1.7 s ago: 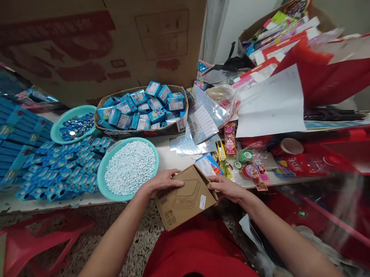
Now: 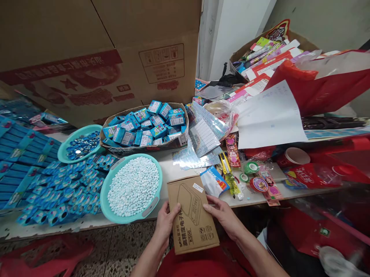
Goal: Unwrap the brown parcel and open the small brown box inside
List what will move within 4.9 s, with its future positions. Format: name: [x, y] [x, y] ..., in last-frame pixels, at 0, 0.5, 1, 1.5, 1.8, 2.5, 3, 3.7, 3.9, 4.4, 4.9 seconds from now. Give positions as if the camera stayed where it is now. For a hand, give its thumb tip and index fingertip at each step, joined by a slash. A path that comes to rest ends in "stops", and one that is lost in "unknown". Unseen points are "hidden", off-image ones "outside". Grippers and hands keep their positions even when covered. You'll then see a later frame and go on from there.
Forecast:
small brown cardboard box: [193, 214] [190, 217] [188, 218] [180, 195] [179, 193] [182, 201] [184, 193] [183, 198] stops
left hand: [181, 203]/[178, 200] [178, 206]/[176, 205] [177, 206]/[174, 204] [191, 204]/[174, 185] [188, 202]/[174, 183] [171, 205]/[171, 205] [135, 228]/[136, 212] [149, 232]/[154, 219] [180, 225]/[182, 212] [186, 219]/[187, 204] [188, 215]/[188, 201]
right hand: [205, 204]/[200, 195] [201, 208]/[197, 199] [198, 211]/[194, 204] [192, 194]/[190, 194] [189, 195]/[186, 196] [184, 200]/[190, 186] [167, 202]/[172, 180] [190, 220]/[193, 217] [190, 221]/[193, 218] [197, 224]/[197, 215] [199, 224]/[199, 214]

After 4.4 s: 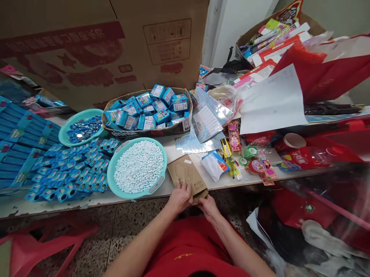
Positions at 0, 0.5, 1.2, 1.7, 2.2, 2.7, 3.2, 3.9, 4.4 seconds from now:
small brown cardboard box: [187, 178] [188, 178] [188, 175] [186, 170] [185, 168] [183, 167] [183, 165] [184, 171] [185, 166]
left hand: [189, 196]/[189, 183] [191, 192]/[191, 181] [193, 185]/[193, 171] [192, 185]/[190, 172] [190, 181]/[198, 169] [189, 182]/[192, 167] [189, 183]/[193, 168] [180, 167]/[182, 162] [183, 159]/[182, 159]
right hand: [198, 200]/[198, 192] [200, 199]/[200, 191] [204, 193]/[210, 183] [198, 182]/[199, 179] [206, 176]/[204, 184] [201, 171]/[200, 167] [199, 173]/[198, 169] [202, 181]/[198, 171] [200, 174]/[198, 169]

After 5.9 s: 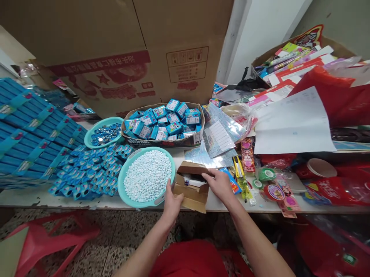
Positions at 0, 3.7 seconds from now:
small brown cardboard box: [192, 185] [180, 184]
left hand: [183, 193]/[171, 178] [159, 186]/[154, 185]

